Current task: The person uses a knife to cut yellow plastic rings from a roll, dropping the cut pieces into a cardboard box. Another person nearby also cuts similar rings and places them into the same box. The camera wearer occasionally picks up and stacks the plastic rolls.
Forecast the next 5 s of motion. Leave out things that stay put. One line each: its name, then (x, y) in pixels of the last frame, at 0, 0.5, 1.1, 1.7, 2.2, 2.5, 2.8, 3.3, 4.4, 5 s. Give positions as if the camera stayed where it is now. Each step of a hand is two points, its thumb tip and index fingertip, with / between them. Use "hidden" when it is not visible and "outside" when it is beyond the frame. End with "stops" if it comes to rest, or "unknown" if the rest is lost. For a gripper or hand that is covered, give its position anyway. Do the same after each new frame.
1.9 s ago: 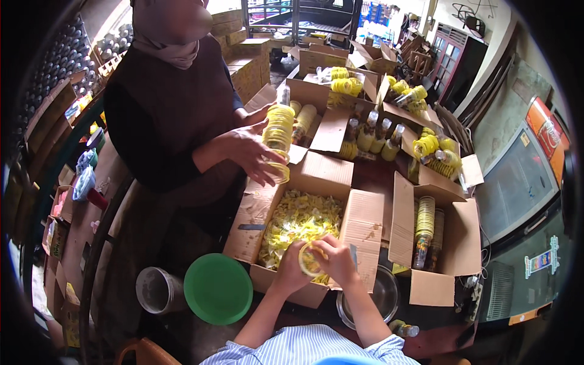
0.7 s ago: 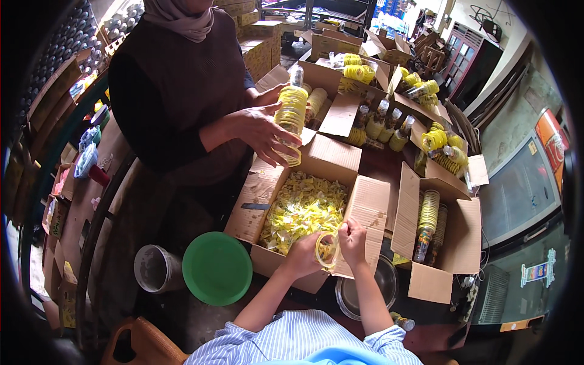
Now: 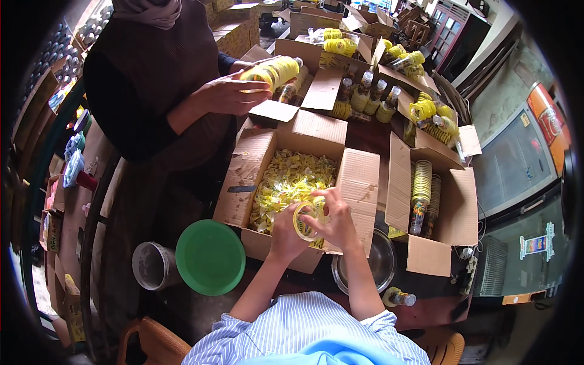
clear plastic cup with yellow rim: (308, 222) (312, 228) (303, 227) (285, 228) (288, 231) (292, 232) (299, 238) (306, 240) stops
small flat knife blade: (349, 221) (349, 221) (349, 221) (349, 221) (349, 221) (359, 235) (360, 237) (373, 239) (320, 243) (323, 230)
left hand: (319, 227)/(304, 207) (323, 241)/(318, 218) (315, 235)/(306, 219) (301, 236)/(291, 216) (303, 243)/(291, 219) (307, 247)/(294, 222) (312, 252)/(294, 223) (317, 251)/(296, 224) (320, 254)/(294, 229) (317, 255)/(296, 224)
right hand: (311, 205)/(318, 201) (312, 210)/(312, 205) (361, 172)/(360, 176) (349, 229)/(375, 217) (351, 234)/(380, 226) (364, 241)/(374, 231) (364, 243)/(372, 232) (369, 252)/(369, 242) (333, 255)/(329, 249) (333, 245)/(331, 241)

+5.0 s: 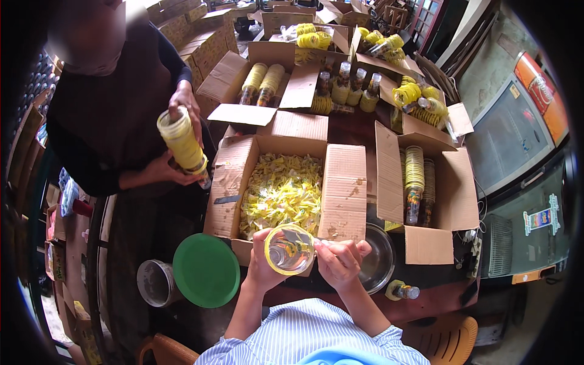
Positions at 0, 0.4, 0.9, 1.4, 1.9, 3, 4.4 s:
small flat knife blade: (300, 238) (320, 226) (302, 242) (303, 247) (319, 231) (305, 246) (311, 250)
left hand: (305, 260)/(277, 233) (308, 257)/(279, 230) (306, 257)/(275, 228) (306, 258)/(272, 227) (310, 261)/(279, 219) (308, 263)/(273, 226) (309, 266)/(279, 231)
right hand: (320, 249)/(315, 245) (324, 235)/(323, 232) (321, 251)/(317, 250) (317, 255)/(314, 257) (318, 245)/(322, 243) (311, 256)/(312, 256) (316, 257)/(317, 257)

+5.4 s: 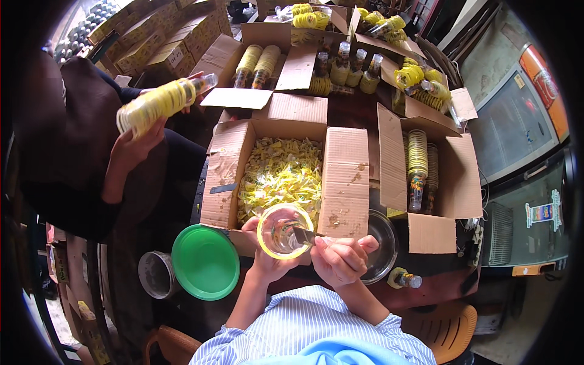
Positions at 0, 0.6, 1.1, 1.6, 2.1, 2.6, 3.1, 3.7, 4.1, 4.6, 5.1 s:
clear plastic cup with yellow rim: (286, 231) (280, 231) (286, 231) (291, 237) (293, 235) (293, 232) (293, 230) (298, 226) (276, 216) (280, 219) (284, 227)
small flat knife blade: (305, 235) (300, 230) (321, 223) (321, 224) (321, 216) (324, 217) (321, 219) (329, 219) (342, 201) (339, 229) hidden
left hand: (309, 255)/(281, 214) (305, 240)/(279, 213) (306, 242)/(277, 217) (309, 250)/(285, 222) (310, 250)/(281, 219) (310, 248)/(292, 217) (309, 246)/(290, 215) (315, 250)/(286, 207) (297, 232)/(267, 202) (300, 234)/(266, 207) (303, 235)/(267, 217)
right hand: (318, 242)/(317, 242) (312, 238)/(311, 242) (319, 234)/(324, 236) (321, 232)/(325, 234) (321, 224)/(324, 223) (323, 226)/(326, 227) (322, 229)/(323, 228) (327, 229)/(331, 229) (341, 220)/(345, 213) (349, 235)/(352, 228) (305, 221)/(306, 225)

